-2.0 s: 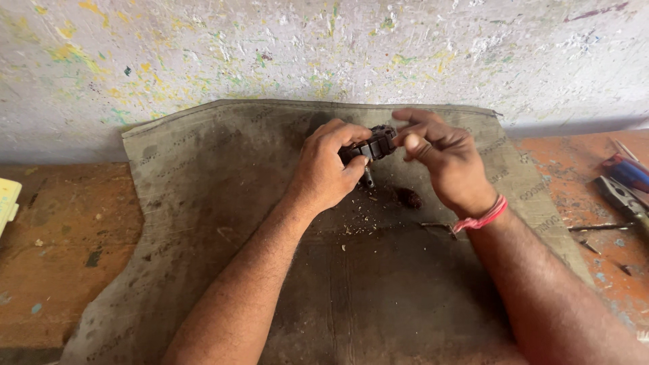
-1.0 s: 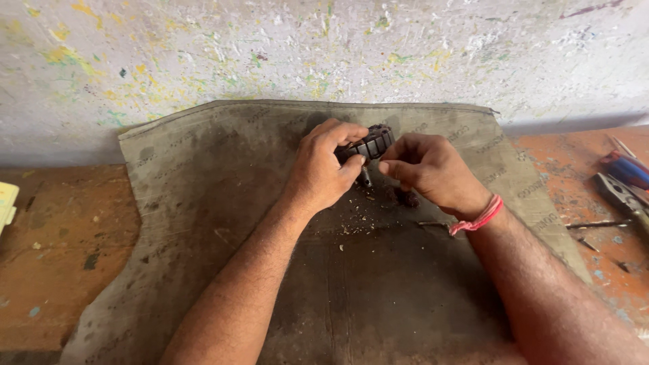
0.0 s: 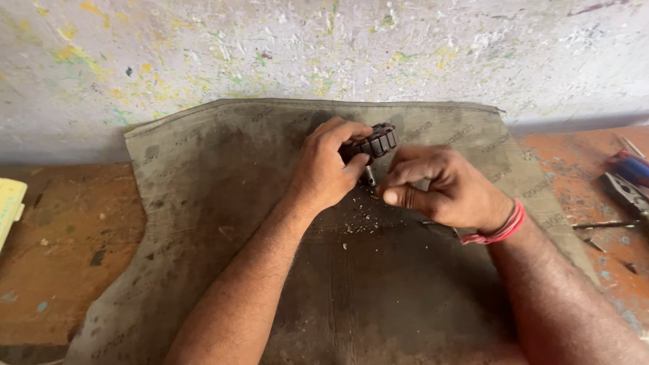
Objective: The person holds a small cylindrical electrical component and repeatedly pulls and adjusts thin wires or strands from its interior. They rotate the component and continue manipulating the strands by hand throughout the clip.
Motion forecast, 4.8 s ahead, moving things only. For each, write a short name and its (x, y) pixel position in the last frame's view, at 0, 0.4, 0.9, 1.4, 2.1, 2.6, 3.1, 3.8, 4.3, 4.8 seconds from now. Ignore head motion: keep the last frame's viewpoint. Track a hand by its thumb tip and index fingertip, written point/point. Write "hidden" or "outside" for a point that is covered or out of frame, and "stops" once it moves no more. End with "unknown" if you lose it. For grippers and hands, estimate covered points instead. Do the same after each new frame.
dark cylindrical motor stator with shaft: (365, 145) (361, 145) (359, 144) (362, 145) (359, 146) (365, 144) (375, 139) (369, 147) (375, 137) (355, 132)
left hand: (362, 157)/(364, 132) (360, 157)/(362, 132) (360, 158)/(361, 131) (360, 158)/(363, 132) (361, 158)/(363, 132) (363, 159)/(364, 132) (372, 140)/(371, 136) (380, 151)/(385, 126) (371, 144)/(378, 139) (394, 152)/(402, 142)
right hand: (382, 199)/(389, 198) (460, 94)/(443, 111) (381, 158)/(379, 156) (391, 155)/(392, 158) (392, 137)/(399, 139) (387, 197)/(387, 192) (427, 123)/(423, 128) (409, 130)/(411, 130) (411, 138)/(407, 140) (392, 145)/(388, 141)

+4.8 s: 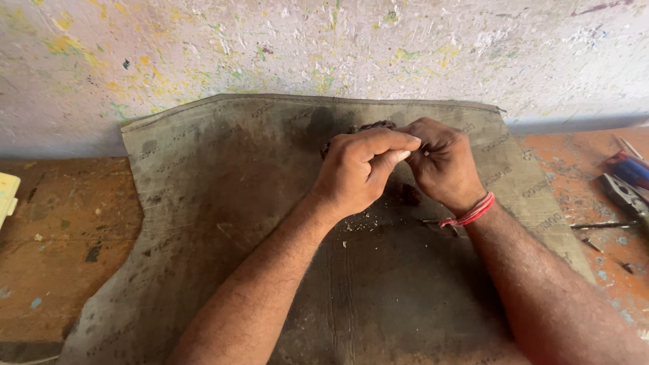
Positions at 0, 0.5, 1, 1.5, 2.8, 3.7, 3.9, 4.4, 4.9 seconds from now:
dark cylindrical motor stator with shaft: (363, 130) (381, 133) (370, 129) (385, 131) (376, 142) (384, 132) (378, 139) (381, 137) (384, 134)
left hand: (403, 150)/(411, 140) (380, 163)/(390, 143) (401, 143)/(404, 135) (377, 161)/(394, 144) (370, 130)/(373, 124) (375, 163)/(391, 147) (375, 137)/(379, 134) (398, 141)/(400, 136) (381, 163)/(390, 153)
right hand: (400, 143)/(396, 139) (432, 143)/(421, 150) (392, 149)/(387, 138) (427, 145)/(418, 155) (413, 142)/(411, 132) (417, 153)/(413, 160) (415, 139)/(412, 133) (394, 139)/(393, 134) (425, 142)/(416, 149)

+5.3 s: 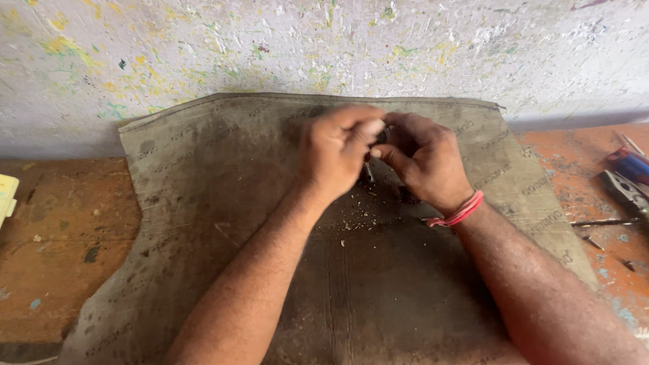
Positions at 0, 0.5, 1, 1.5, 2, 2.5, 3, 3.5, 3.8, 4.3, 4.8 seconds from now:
left hand: (379, 119)/(382, 114) (370, 155)/(388, 135) (388, 130)/(391, 124) (380, 146)/(389, 125) (365, 116)/(367, 109) (373, 138)/(383, 122) (365, 119)/(366, 113) (378, 135)/(387, 119) (380, 149)/(383, 132) (358, 119)/(362, 112) (384, 139)/(388, 111)
right hand: (381, 149)/(387, 130) (424, 139)/(418, 150) (385, 150)/(391, 121) (411, 144)/(408, 154) (386, 152)/(392, 127) (407, 136)/(409, 135) (394, 147)/(397, 132) (404, 126)/(404, 127) (408, 150)/(405, 160) (386, 149)/(393, 124) (396, 120)/(398, 120)

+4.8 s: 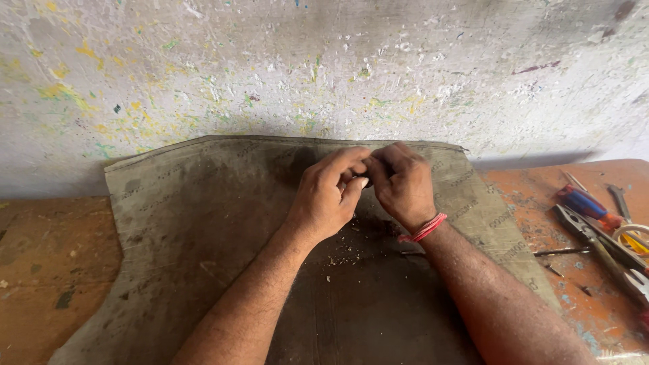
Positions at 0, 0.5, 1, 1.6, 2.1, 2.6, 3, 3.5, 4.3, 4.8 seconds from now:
left hand: (363, 180)/(366, 156) (362, 192)/(367, 167) (360, 193)/(368, 168) (363, 170)/(363, 164) (354, 190)/(365, 171) (353, 163)/(355, 158) (349, 179)/(358, 161) (354, 160)/(355, 157) (362, 192)/(366, 187) (375, 186)/(376, 176)
right hand: (373, 163)/(375, 163) (391, 163)/(395, 169) (409, 166)/(405, 176) (361, 188)/(362, 168) (388, 180)/(387, 191) (363, 192)/(368, 169) (375, 190)/(382, 197) (370, 190)/(372, 169) (400, 170)/(395, 179) (376, 174)/(368, 169)

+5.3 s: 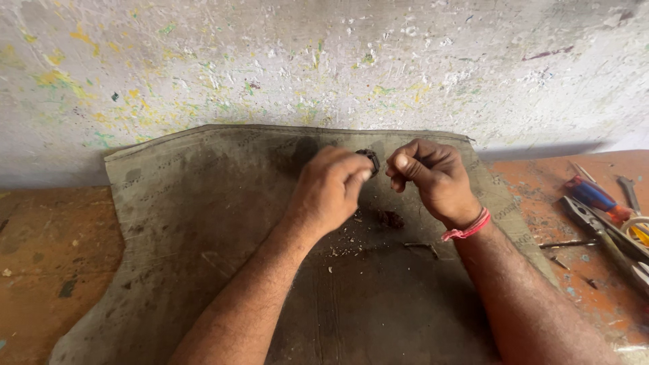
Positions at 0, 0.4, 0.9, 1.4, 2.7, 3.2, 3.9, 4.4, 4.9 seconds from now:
dark cylindrical motor stator with shaft: (366, 162) (361, 157) (360, 166) (359, 163) (359, 169) (333, 171) (353, 168) stops
left hand: (363, 172)/(367, 165) (376, 171)/(379, 163) (360, 178)/(366, 162) (365, 183)/(369, 176) (354, 160)/(363, 154) (383, 174)/(389, 168) (426, 234)/(431, 190) (411, 206)/(409, 161) (399, 191)/(393, 173)
right hand: (397, 160)/(393, 163) (372, 172)/(368, 157) (386, 150)/(390, 153) (406, 163)/(401, 171) (398, 164)/(395, 167) (377, 170)/(372, 163) (396, 252)/(384, 234) (413, 192)/(397, 181) (418, 200)/(387, 160)

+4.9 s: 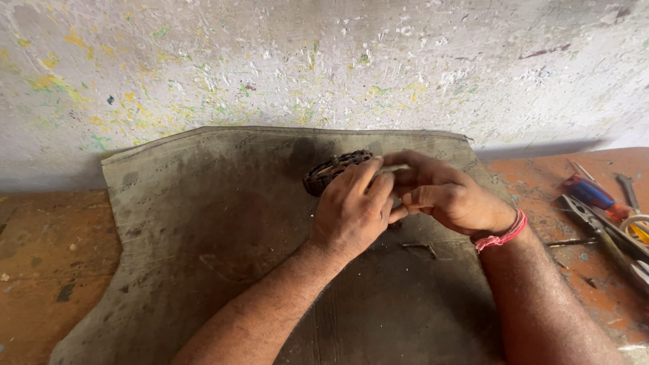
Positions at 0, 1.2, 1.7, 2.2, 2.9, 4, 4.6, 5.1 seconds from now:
tangled bundle of copper wire: (394, 223) hidden (356, 247) (355, 240) (365, 246) (373, 232) (376, 235) hidden
left hand: (394, 191)/(387, 174) (361, 164)/(354, 169) (372, 179)/(369, 182) (374, 179)/(371, 176) (391, 191)/(389, 189) (388, 192)/(405, 180) (384, 208)/(398, 167) (399, 226)/(411, 195)
right hand: (412, 200)/(381, 160) (403, 226)/(370, 156) (450, 163)/(456, 157) (454, 141)/(456, 146) (389, 236)/(384, 149) (416, 184)/(408, 179) (417, 205)/(413, 215) (423, 202)/(421, 214)

